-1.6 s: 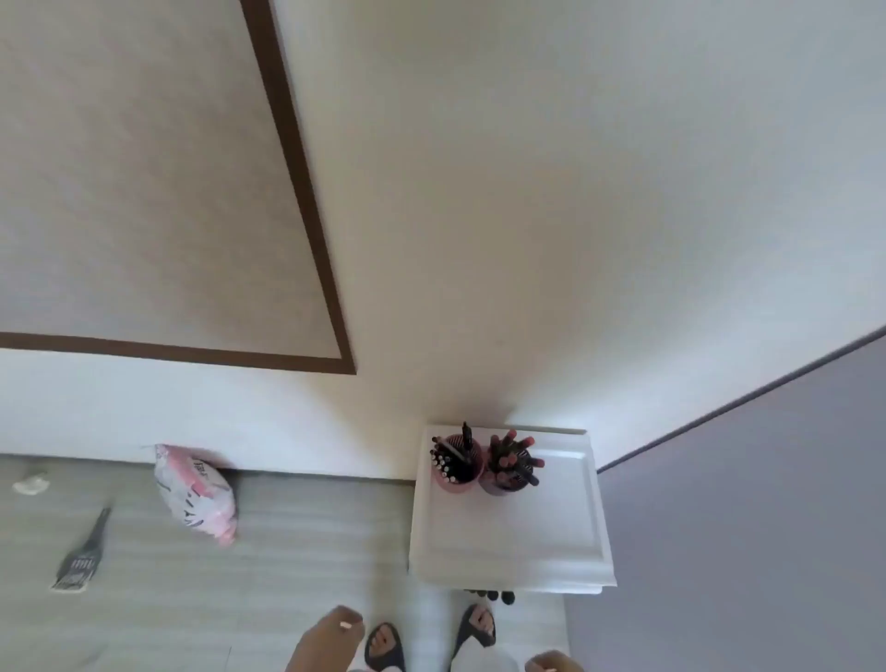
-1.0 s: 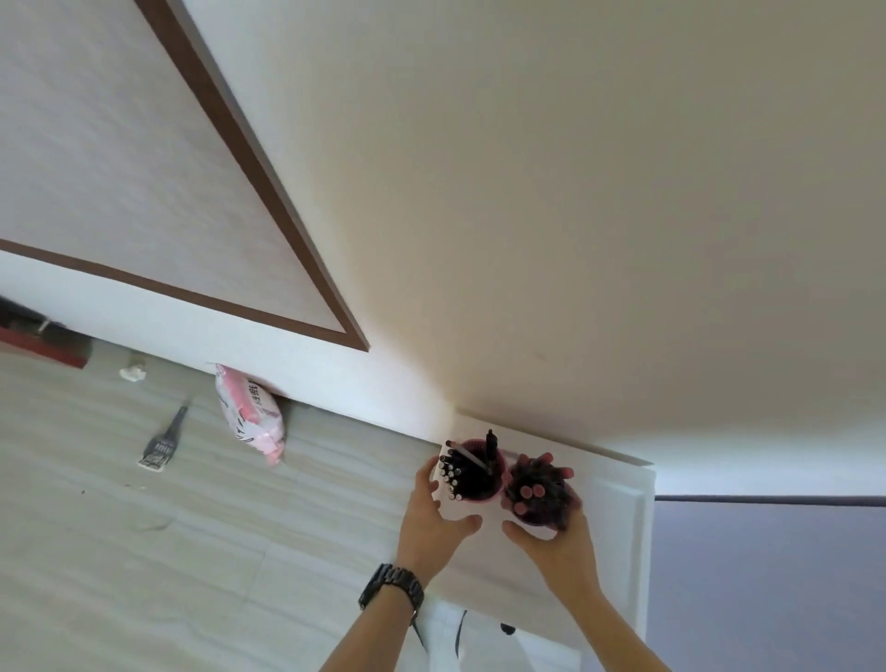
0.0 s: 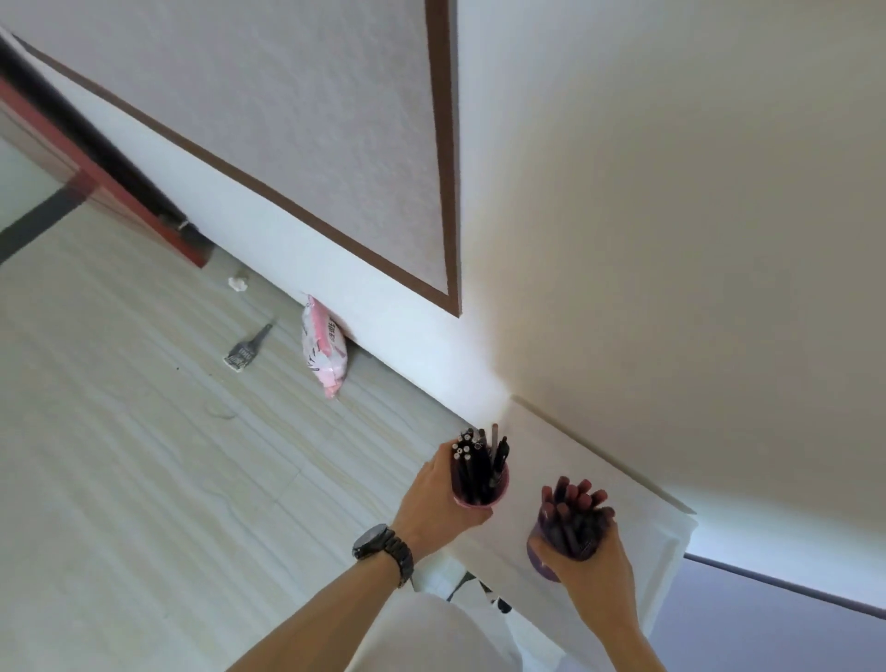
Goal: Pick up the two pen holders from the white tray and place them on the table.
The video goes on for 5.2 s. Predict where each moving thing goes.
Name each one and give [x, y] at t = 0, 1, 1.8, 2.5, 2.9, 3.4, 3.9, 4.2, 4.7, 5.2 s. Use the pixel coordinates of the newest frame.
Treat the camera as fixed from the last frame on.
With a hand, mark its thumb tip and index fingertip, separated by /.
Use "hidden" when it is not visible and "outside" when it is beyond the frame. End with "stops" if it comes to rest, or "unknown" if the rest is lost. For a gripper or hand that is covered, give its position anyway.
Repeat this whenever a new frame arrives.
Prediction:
pink mesh pen holder: [480, 482] outside outside outside outside outside outside outside outside outside
purple mesh pen holder: [561, 545] outside outside outside outside outside outside outside outside outside
bunch of black pens: [476, 460] outside outside outside outside outside outside outside outside outside
bunch of red-capped markers: [573, 514] [203, 667] outside outside outside outside outside outside outside outside
left hand: [492, 510]/[464, 446] outside outside outside outside outside outside outside outside outside
right hand: [534, 540]/[561, 518] outside/[221, 655] outside outside outside outside outside outside outside outside

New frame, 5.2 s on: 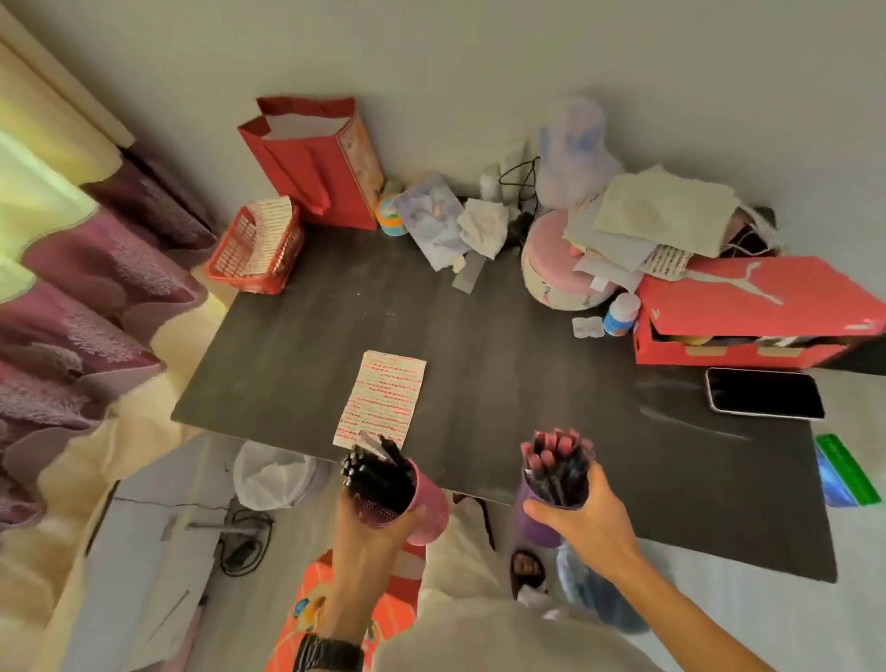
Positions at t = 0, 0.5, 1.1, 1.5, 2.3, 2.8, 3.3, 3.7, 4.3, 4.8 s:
pink mesh pen holder: [414, 506] [446, 406] [444, 369] [454, 367] [448, 406] [430, 416] [394, 398] [357, 413] [273, 349] [290, 315]
purple mesh pen holder: [548, 507] [525, 454] [486, 386] [503, 377] [501, 417] [489, 439] [463, 432] [447, 426] [347, 349] [329, 311]
bunch of black pens: [378, 472] [438, 352] [444, 320] [454, 319] [460, 332] [453, 341] stops
bunch of red-capped markers: [556, 463] [544, 428] [502, 353] [504, 344] [504, 344] [507, 354] stops
left hand: [428, 518]/[384, 473] [461, 396]/[447, 365] [459, 342]/[447, 343] [469, 331]/[455, 340] [468, 377]/[440, 358] [450, 388]/[434, 371] [404, 382]/[396, 365] [373, 421]/[349, 382] [287, 355]/[258, 325] [295, 326]/[271, 292]
right hand: [526, 508]/[560, 457] [499, 442]/[559, 416] [467, 359]/[503, 359] [477, 345]/[516, 357] [473, 379]/[516, 396] [463, 406]/[509, 412] [437, 411]/[487, 399] [414, 426]/[459, 389] [317, 354]/[346, 321] [303, 325]/[334, 292]

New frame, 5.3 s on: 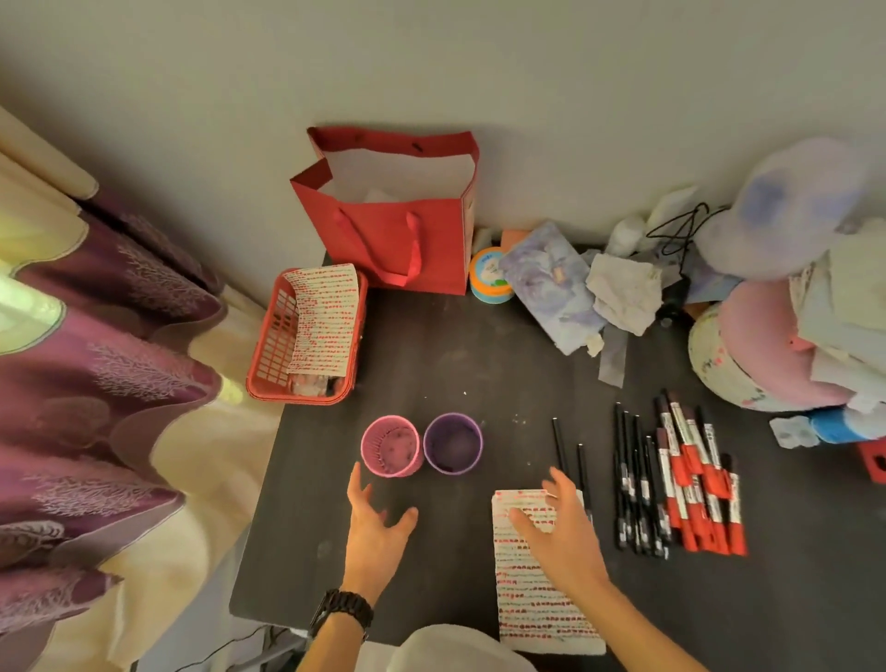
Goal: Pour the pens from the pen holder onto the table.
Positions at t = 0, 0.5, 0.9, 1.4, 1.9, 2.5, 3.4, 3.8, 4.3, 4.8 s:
black pen: [583, 479] [583, 479] [583, 479] [583, 479] hidden hidden hidden hidden hidden [620, 459]
paper with red and black writing: [545, 571] [545, 571] [545, 571] [545, 571] [545, 571] [542, 541] [552, 553] [572, 565] [569, 553] [564, 551]
left hand: [417, 512]/[361, 462] [561, 551]/[548, 498] [574, 514]/[559, 475] [571, 516]/[556, 474] [550, 547]/[547, 505] [554, 531]/[546, 483] [530, 556]/[527, 512] [527, 553]/[524, 516] [526, 546]/[524, 514] [522, 544]/[523, 511]
right hand: [513, 511]/[551, 468] [628, 577]/[635, 540] [592, 537]/[595, 493] [593, 521]/[596, 486] [608, 560]/[621, 513] [608, 499]/[612, 468] [625, 490]/[638, 469] [622, 515]/[630, 492] [613, 499]/[622, 475] [623, 487]/[624, 497]

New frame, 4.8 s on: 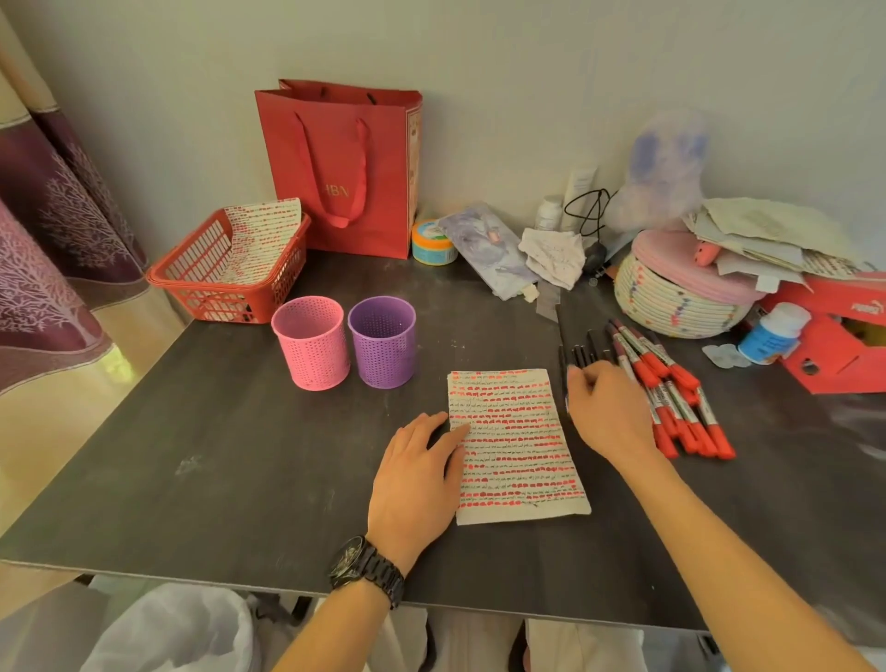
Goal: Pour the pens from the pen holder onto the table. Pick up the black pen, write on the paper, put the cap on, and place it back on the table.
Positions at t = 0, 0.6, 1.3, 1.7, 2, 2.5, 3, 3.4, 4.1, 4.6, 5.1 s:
black pen: [563, 346] [546, 521] [564, 545] [560, 571] [565, 577] [581, 485] [537, 480] [526, 488] stops
left hand: [461, 447]/[463, 419] [525, 522]/[537, 518] [532, 555]/[537, 550] [543, 580]/[506, 624] [556, 601]/[493, 626] [483, 526]/[456, 506] [457, 528]/[436, 513] [461, 536]/[439, 516] [453, 535]/[433, 522] stops
right hand: [571, 368]/[574, 390] [573, 580]/[558, 572] [577, 543]/[552, 526] [552, 565]/[539, 572] [565, 560]/[554, 569] [557, 457]/[532, 456] [498, 449]/[497, 488] [475, 469]/[490, 500] [471, 482]/[482, 508] [472, 483]/[483, 507] [475, 477]/[487, 501]

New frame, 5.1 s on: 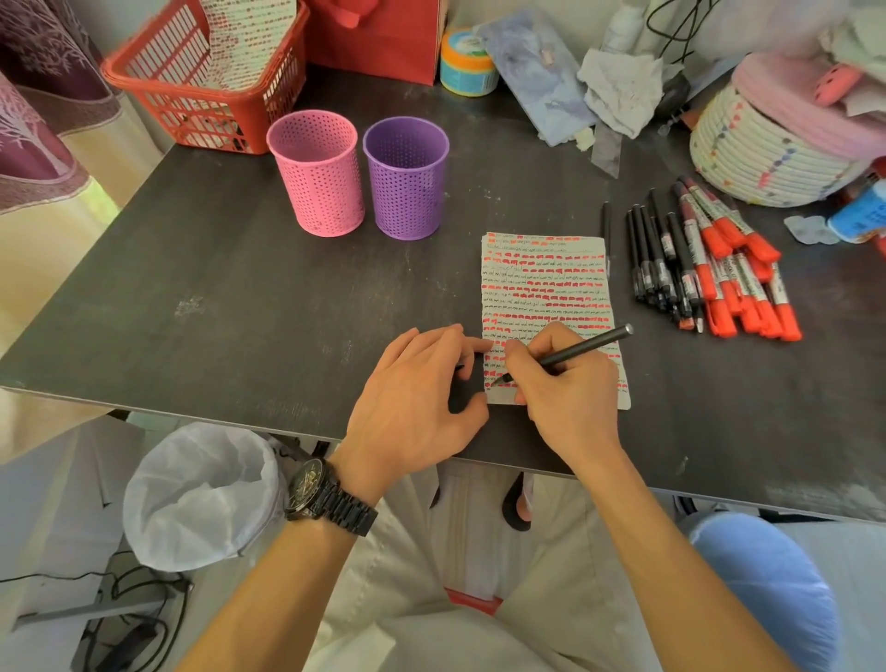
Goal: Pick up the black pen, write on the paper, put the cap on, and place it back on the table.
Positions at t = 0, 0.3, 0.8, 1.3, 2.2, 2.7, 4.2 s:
black pen: [563, 355] [593, 349] [579, 340] [571, 340] [542, 347] [537, 351] [230, 325]
left hand: [481, 398]/[461, 383] [430, 327]/[445, 342] [458, 324]/[463, 312] [450, 320]/[473, 318] [476, 336]/[494, 344] [482, 338]/[492, 370] [240, 352]/[204, 339]
right hand: [511, 340]/[523, 365] [574, 316]/[546, 336] [572, 319]/[555, 328] [577, 317]/[547, 334] [531, 330]/[520, 333] [515, 340]/[505, 347] [525, 385]/[536, 362]

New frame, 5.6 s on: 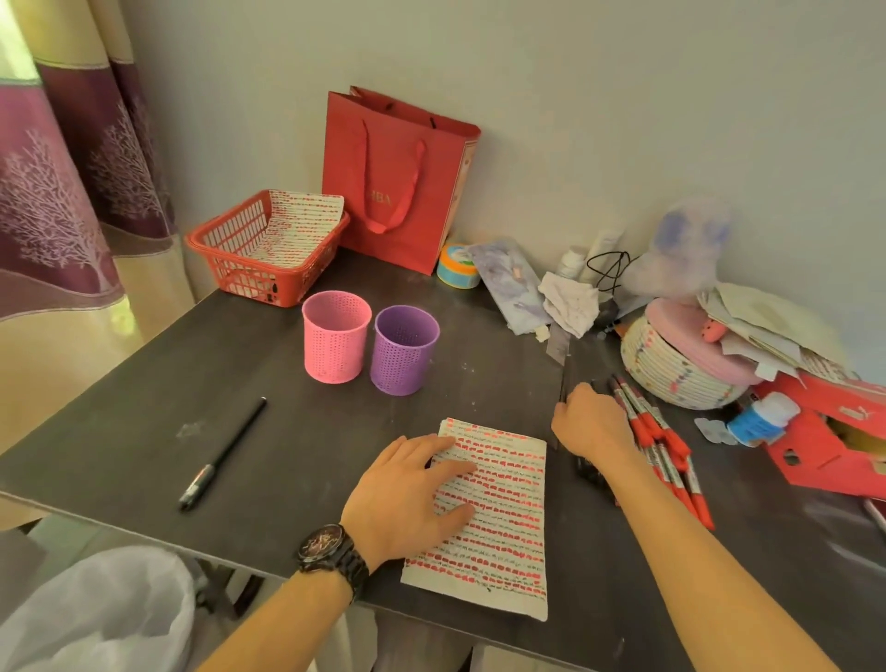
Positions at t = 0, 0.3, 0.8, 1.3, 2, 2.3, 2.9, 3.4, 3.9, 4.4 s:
black pen: [565, 388] [602, 481] [601, 630] outside [595, 626] [544, 568] [507, 558] stops
left hand: [473, 503]/[473, 454] [480, 501]/[476, 451] [504, 533]/[502, 514] outside [427, 566]/[434, 522] [446, 593]/[447, 529] [424, 597]/[419, 557] stops
right hand: [562, 405]/[573, 410] [584, 482]/[580, 476] [595, 635]/[572, 606] [526, 671]/outside [566, 579]/[549, 590] [502, 525]/[492, 551] [462, 537]/[473, 574] stops

